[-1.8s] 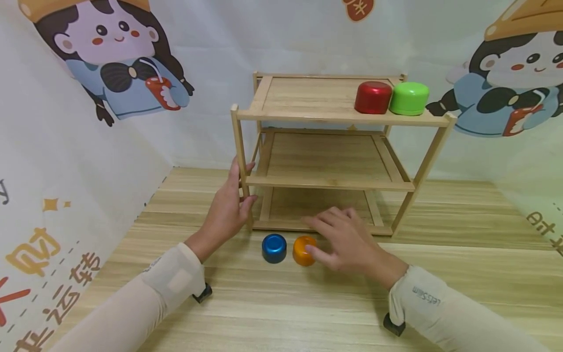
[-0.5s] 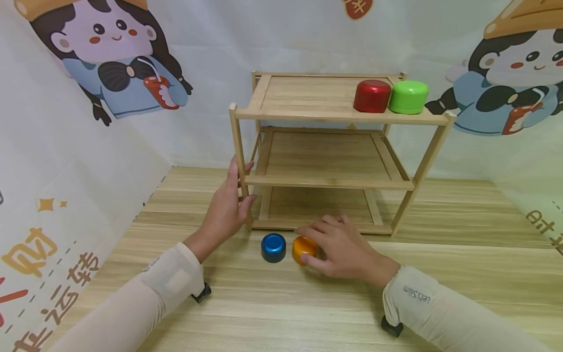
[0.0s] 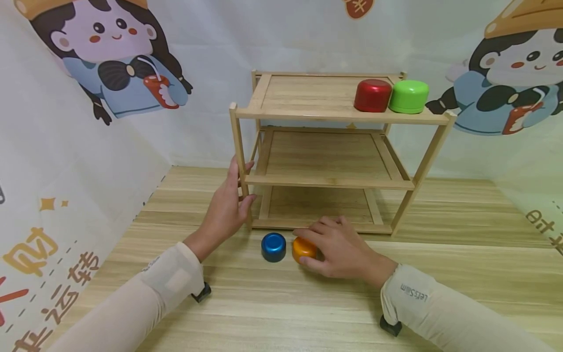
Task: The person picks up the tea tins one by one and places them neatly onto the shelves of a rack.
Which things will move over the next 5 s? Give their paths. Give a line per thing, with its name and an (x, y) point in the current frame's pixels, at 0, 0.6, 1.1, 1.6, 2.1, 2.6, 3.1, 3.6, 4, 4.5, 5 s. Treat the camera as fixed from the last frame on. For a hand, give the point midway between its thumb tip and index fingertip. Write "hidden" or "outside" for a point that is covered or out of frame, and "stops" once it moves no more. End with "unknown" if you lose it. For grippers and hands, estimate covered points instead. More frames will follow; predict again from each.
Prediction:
orange tea tin: (304, 249) (304, 249) (304, 249) (304, 249) (307, 249) (309, 247) (311, 245) (316, 239) (321, 233) (323, 226) (324, 217)
right hand: (289, 241) (289, 242) (289, 244) (289, 244) (290, 243) (293, 240) (295, 239) (299, 234) (303, 228) (305, 221) (304, 211)

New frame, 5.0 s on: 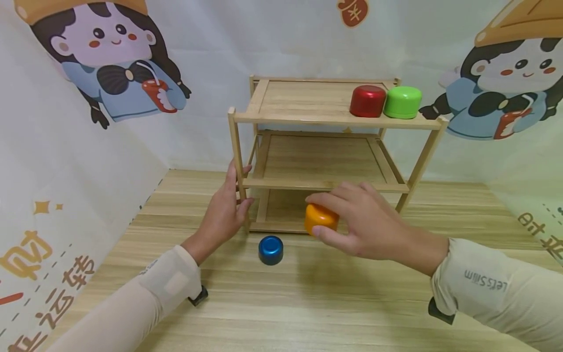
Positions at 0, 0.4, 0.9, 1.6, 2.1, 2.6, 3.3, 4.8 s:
orange tea tin: (321, 219) (321, 210) (328, 178) (333, 140) (339, 118) (340, 97) (337, 90) (333, 99)
right hand: (302, 213) (302, 205) (307, 176) (314, 140) (318, 118) (321, 96) (317, 89) (313, 97)

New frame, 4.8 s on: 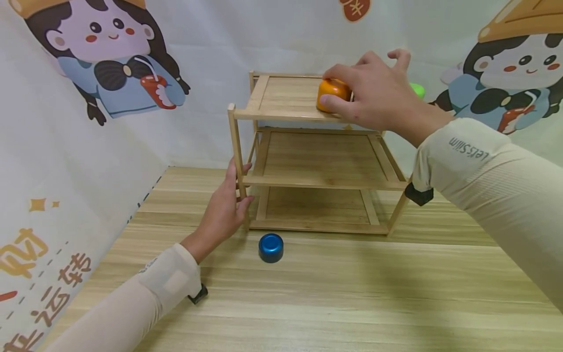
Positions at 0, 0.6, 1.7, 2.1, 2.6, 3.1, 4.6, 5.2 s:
right hand: (314, 94) (314, 94) (346, 66) (351, 79) (343, 117) (326, 153) (273, 218) (265, 228)

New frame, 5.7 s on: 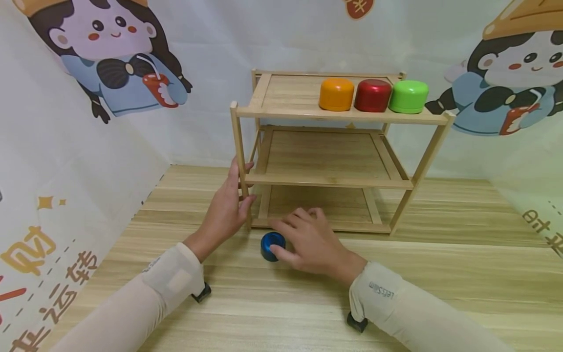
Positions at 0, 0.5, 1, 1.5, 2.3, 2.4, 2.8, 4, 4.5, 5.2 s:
blue tea tin: (273, 246) (272, 246) (273, 247) (272, 248) (272, 248) (273, 248) (275, 248) (286, 231) (280, 212) (287, 154)
right hand: (264, 232) (262, 235) (260, 238) (259, 240) (259, 240) (259, 240) (261, 240) (270, 225) (264, 207) (268, 153)

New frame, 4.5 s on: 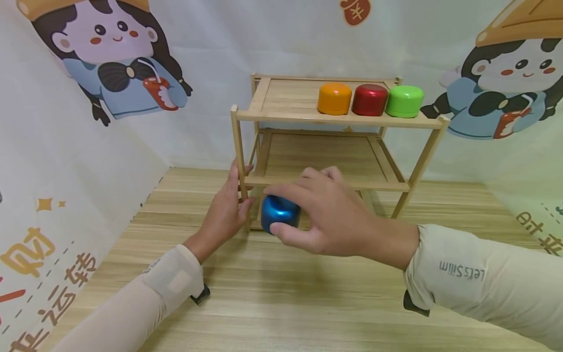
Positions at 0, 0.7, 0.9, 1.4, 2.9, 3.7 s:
blue tea tin: (280, 213) (286, 157) (290, 140) (295, 109) (294, 98) (293, 99)
right hand: (264, 209) (268, 155) (271, 139) (276, 107) (277, 96) (278, 83)

